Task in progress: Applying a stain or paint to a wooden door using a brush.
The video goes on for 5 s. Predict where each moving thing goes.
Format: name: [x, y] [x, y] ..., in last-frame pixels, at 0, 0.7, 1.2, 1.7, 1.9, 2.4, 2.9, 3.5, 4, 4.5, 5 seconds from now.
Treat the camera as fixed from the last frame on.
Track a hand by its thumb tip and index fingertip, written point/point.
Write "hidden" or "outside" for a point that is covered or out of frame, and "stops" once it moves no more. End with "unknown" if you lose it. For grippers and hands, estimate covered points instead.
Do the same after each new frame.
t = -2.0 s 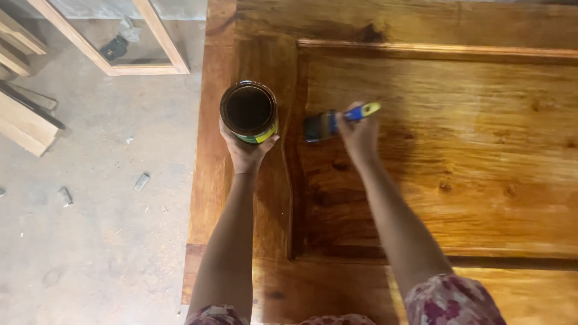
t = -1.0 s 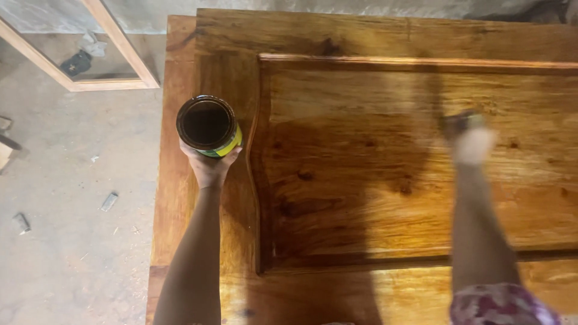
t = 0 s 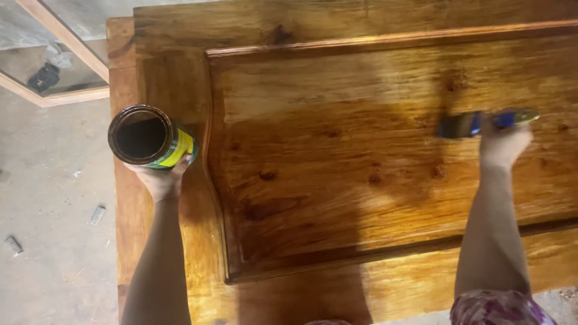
open can of wood stain: [151, 138] [153, 137] [160, 135] [162, 135] [160, 136] [164, 138] [161, 134] [163, 136] [162, 133] [163, 134] [167, 134]
blue and yellow paintbrush: [484, 123] [245, 153] [257, 133] [263, 77] [245, 86] [285, 73] [263, 48] [263, 50] [320, 90] [213, 118] [290, 72]
right hand: [479, 115]/[483, 116] [245, 150]/[246, 148] [258, 125]/[265, 123] [253, 77]/[260, 73] [243, 74]/[250, 69] [280, 63]/[285, 56] [255, 43]/[262, 40] [253, 57]/[260, 56] [318, 83]/[325, 83] [212, 116]/[213, 115] [281, 68]/[289, 64]

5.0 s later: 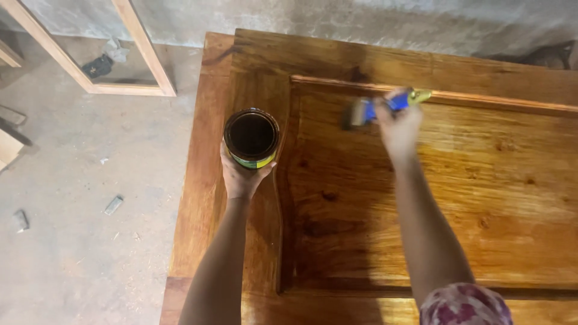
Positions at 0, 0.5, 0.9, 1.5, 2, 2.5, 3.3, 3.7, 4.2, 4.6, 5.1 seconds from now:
blue and yellow paintbrush: [384, 107] [256, 123] [243, 123] [230, 118] [358, 92] [485, 133] [396, 98] [496, 93] [356, 108] [473, 145] [378, 136]
left hand: [274, 162]/[223, 136] [274, 163]/[223, 137] [273, 162]/[222, 138] [275, 162]/[222, 138] [272, 163]/[222, 138] [268, 162]/[224, 142] [270, 163]/[230, 139] [272, 162]/[239, 136] [272, 162]/[232, 137] stops
right hand: [377, 101]/[385, 99] [246, 129]/[253, 120] [237, 129]/[241, 117] [238, 122]/[233, 110] [362, 83]/[374, 76] [502, 123]/[506, 124] [402, 87]/[403, 91] [481, 96]/[487, 99] [351, 105]/[355, 105] [494, 137]/[487, 137] [371, 137]/[372, 132]

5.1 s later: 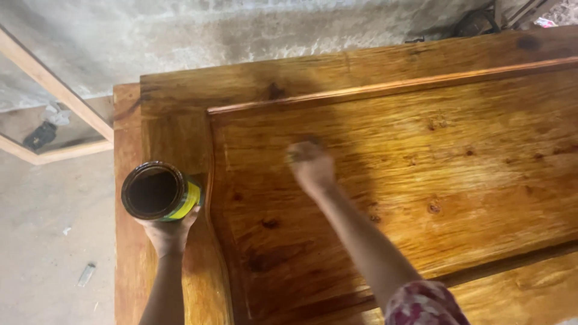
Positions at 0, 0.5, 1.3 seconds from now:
blue and yellow paintbrush: [302, 151] [327, 132] [319, 141]
left hand: [198, 205]/[142, 194] [194, 206]/[147, 189] [199, 204]/[151, 185]
right hand: [296, 153]/[295, 149] [331, 125]/[334, 123] [307, 148]/[308, 146]

